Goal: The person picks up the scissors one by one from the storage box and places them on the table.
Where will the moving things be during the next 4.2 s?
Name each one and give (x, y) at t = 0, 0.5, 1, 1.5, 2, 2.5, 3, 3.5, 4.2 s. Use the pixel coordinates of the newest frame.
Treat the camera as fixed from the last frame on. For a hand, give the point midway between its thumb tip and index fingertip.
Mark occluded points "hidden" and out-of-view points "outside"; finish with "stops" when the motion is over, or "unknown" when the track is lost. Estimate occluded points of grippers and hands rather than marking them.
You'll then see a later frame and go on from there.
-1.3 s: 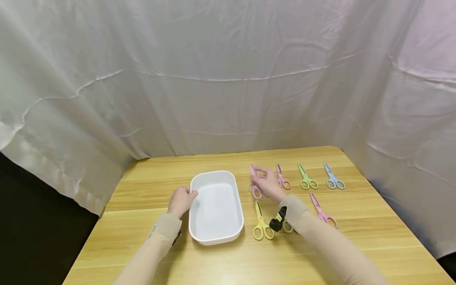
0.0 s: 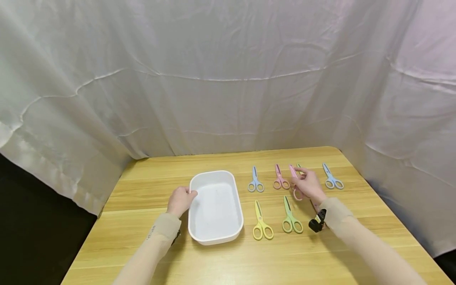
pink scissors: (296, 182) (312, 184) (325, 185) (335, 194) (341, 202) (343, 207) (346, 210) stops
right hand: (294, 174) (308, 174) (321, 179) (327, 187) (334, 194) (336, 199) (341, 201) (341, 200) (343, 198)

